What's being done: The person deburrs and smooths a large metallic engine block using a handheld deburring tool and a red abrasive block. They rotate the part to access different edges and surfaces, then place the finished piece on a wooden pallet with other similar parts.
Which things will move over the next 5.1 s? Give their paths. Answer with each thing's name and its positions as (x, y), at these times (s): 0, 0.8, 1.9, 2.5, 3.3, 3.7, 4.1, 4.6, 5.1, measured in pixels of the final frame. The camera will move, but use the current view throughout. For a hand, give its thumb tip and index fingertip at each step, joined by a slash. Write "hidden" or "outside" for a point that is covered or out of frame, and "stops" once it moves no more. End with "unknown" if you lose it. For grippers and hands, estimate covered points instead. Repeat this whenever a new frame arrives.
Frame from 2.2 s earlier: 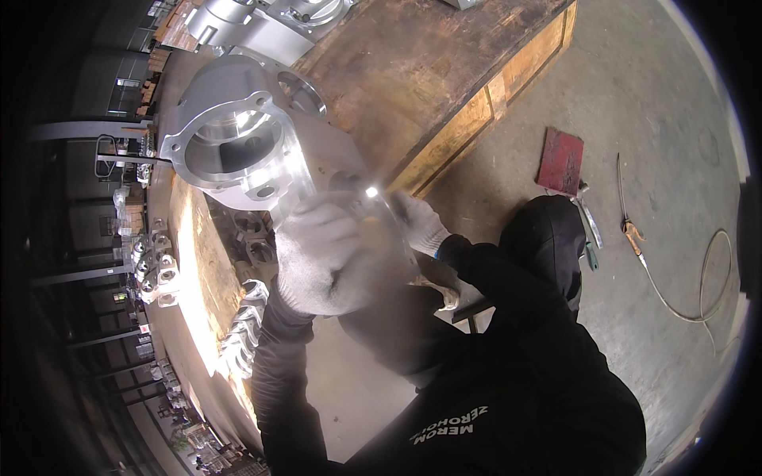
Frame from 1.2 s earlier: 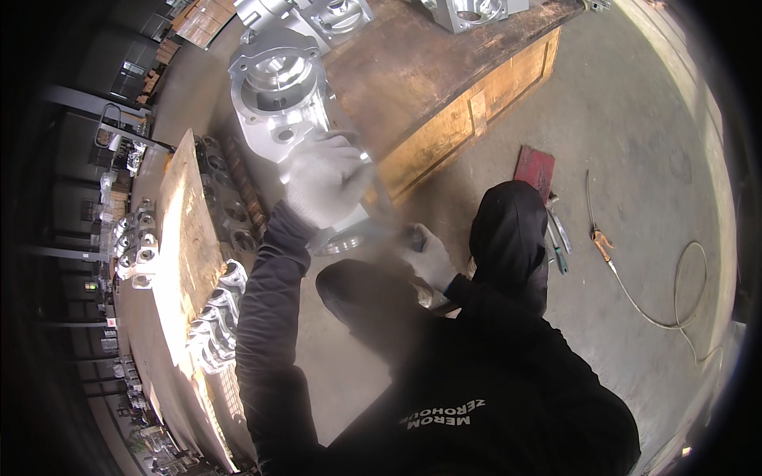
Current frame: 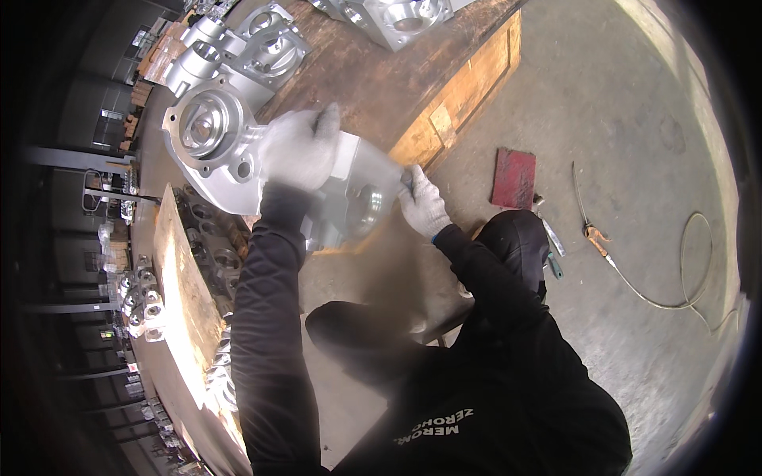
large silver engine block casting: (280, 167) (273, 168) (279, 166) (271, 154) (271, 162) (270, 156) (270, 156) (266, 188) (267, 173)
blue and black deburring tool: (407, 181) (399, 202) (405, 211) (420, 192) (406, 197) (385, 234) (472, 170) (547, 269) hidden
left hand: (334, 106)/(316, 130) (339, 101)/(322, 131) (346, 102)/(331, 127) (341, 103)/(327, 125) (344, 99)/(329, 128) (345, 112)/(337, 139) (355, 131)/(342, 145) (366, 235)/(318, 190) (321, 215)/(265, 181)
right hand: (399, 185)/(404, 172) (397, 208)/(396, 187) (401, 215)/(411, 203) (408, 199)/(415, 187) (398, 203)/(397, 177) (378, 242)/(384, 228) (463, 163)/(470, 146) (537, 267)/(545, 266) (532, 263)/(543, 248)

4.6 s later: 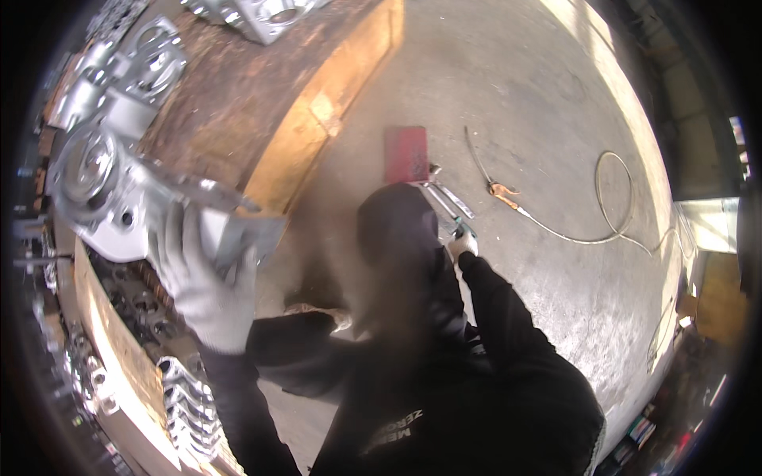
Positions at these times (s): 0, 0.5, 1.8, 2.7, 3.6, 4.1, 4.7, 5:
large silver engine block casting: (149, 208) (153, 195) (152, 168) (152, 168) (139, 169) (142, 168) (134, 165) (140, 158)
red abrasive pad: (406, 154) (406, 154) (326, 203) (283, 241) (252, 224) (240, 219) (241, 194) (247, 226)
left hand: (249, 233)/(189, 192) (207, 225)/(147, 201) (305, 252)/(292, 239) (280, 264)/(276, 248) (200, 142)/(197, 135) (202, 141)/(196, 139) (200, 142)/(192, 137) (203, 141)/(198, 133)
right hand: (449, 235)/(457, 232) (443, 233)/(451, 216) (358, 194)/(343, 174) (299, 281)/(280, 263) (258, 237)/(235, 220) (254, 241)/(228, 227) (263, 208)/(236, 203) (262, 244)/(236, 222)

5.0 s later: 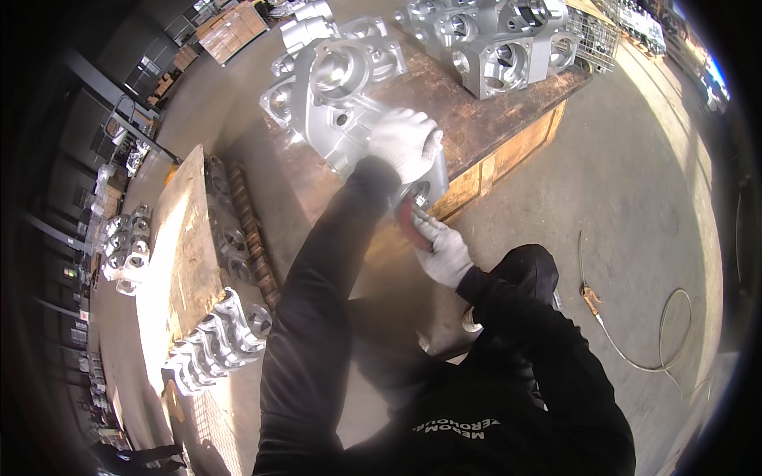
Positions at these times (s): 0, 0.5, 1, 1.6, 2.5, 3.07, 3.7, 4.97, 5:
large silver engine block casting: (357, 119) (368, 136) (372, 141) (356, 143) (342, 145) (359, 134) (360, 148) (379, 136) (379, 138)
red abrasive pad: (412, 224) (358, 88) (347, 95) (342, 79) (340, 78) (377, 94) (439, 159) (347, 221) (345, 219)
left hand: (433, 141)/(429, 133) (315, 36)/(310, 25) (315, 39)/(326, 40) (308, 35)/(321, 41) (307, 42)/(319, 46) (333, 53)/(339, 43) (328, 39)/(309, 41) (296, 180)/(296, 170) (294, 178)/(296, 169)
right hand: (425, 241)/(416, 213) (388, 94)/(365, 77) (355, 92)/(344, 85) (342, 74)/(337, 70) (338, 76)/(333, 71) (391, 95)/(380, 92) (447, 165)/(438, 156) (345, 236)/(340, 223) (343, 232)/(336, 221)

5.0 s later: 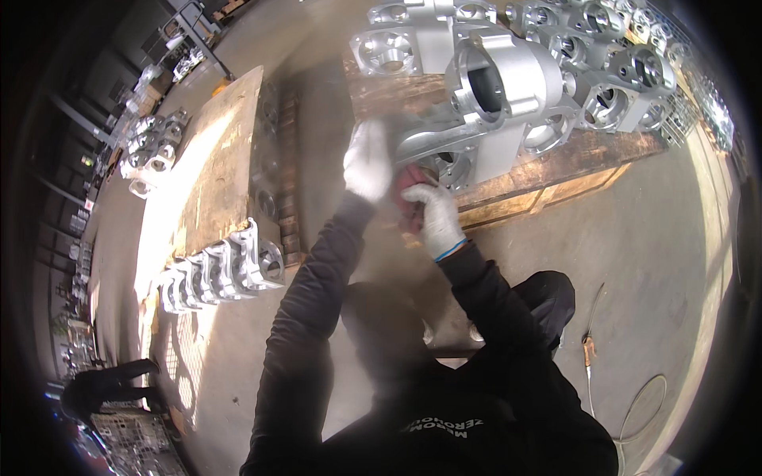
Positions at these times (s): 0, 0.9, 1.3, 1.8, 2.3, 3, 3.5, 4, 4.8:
large silver engine block casting: (479, 125) (476, 124) (476, 117) (489, 115) (480, 119) (476, 124) (481, 124) (466, 121) (429, 140)
red abrasive pad: (412, 192) (412, 190) (455, 195) (447, 170) (457, 163) (435, 178) (522, 197) (538, 132) (516, 166)
left hand: (377, 131)/(379, 123) (372, 125)/(356, 107) (450, 213)/(452, 198) (427, 160)/(423, 148) (455, 175)/(452, 163) (434, 202)/(433, 186) (473, 200)/(437, 180) (381, 185)/(371, 163) (339, 181)/(339, 165)
right hand: (406, 205)/(401, 191) (414, 210)/(411, 180) (462, 205)/(460, 183) (557, 46)/(547, 50) (555, 52)/(543, 54) (551, 126)/(561, 109) (532, 194)/(533, 182) (548, 140)/(545, 126) (511, 185)/(513, 173)

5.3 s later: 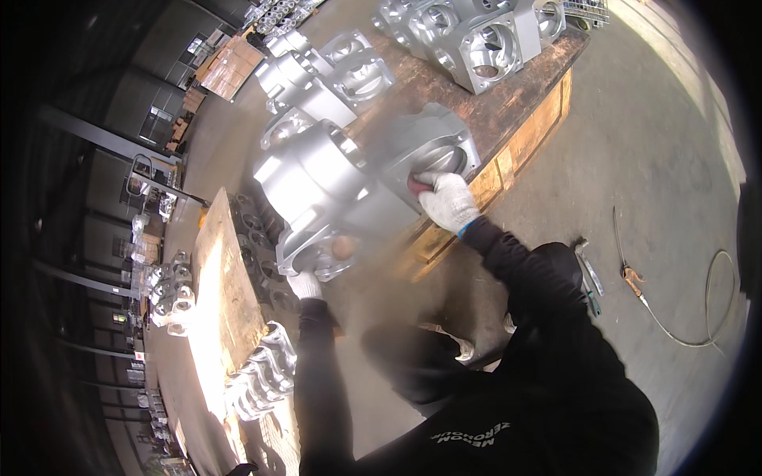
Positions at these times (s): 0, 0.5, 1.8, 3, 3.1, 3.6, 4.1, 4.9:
red abrasive pad: (419, 186) (435, 185) (448, 177) (465, 147) (461, 149) (492, 179) (499, 151) (460, 196)
left hand: (310, 261)/(299, 251) (437, 223)/(440, 210) (433, 165)/(436, 152) (465, 163)/(468, 153) (464, 164)/(462, 155) (481, 196)/(455, 186) (286, 172)/(287, 170) (249, 137)/(246, 148)
right hand: (422, 189)/(416, 179) (441, 174)/(428, 170) (440, 104)/(447, 98) (541, 100)/(532, 105) (544, 122)/(531, 125) (505, 190)/(489, 187) (488, 148)/(481, 129) (490, 200)/(458, 191)

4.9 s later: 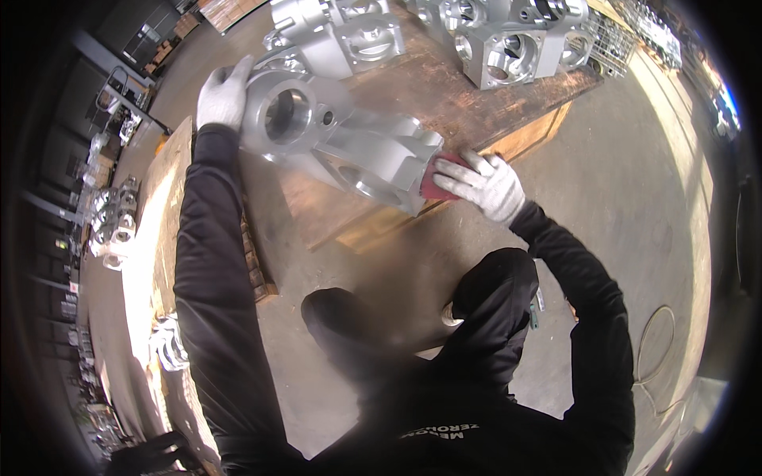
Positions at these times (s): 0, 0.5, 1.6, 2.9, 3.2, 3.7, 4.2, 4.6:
large silver engine block casting: (339, 140) (327, 142) (331, 135) (349, 143) (338, 139) (330, 147) (316, 170) (311, 167)
red abrasive pad: (441, 177) (409, 206) (429, 180) (288, 118) (308, 142) (418, 153) (417, 209) (415, 203)
left hand: (248, 58)/(238, 70) (242, 62)/(240, 66) (245, 60)/(244, 65) (262, 61)/(248, 66) (255, 65)/(247, 70) (245, 74)/(247, 72) (233, 84)/(238, 79) (232, 84)/(237, 79)
right hand: (469, 190)/(441, 172) (412, 222)/(408, 198) (448, 194)/(422, 177) (310, 126)/(286, 110) (344, 153)/(309, 132) (427, 164)/(426, 171) (435, 223)/(415, 196) (422, 211)/(414, 204)

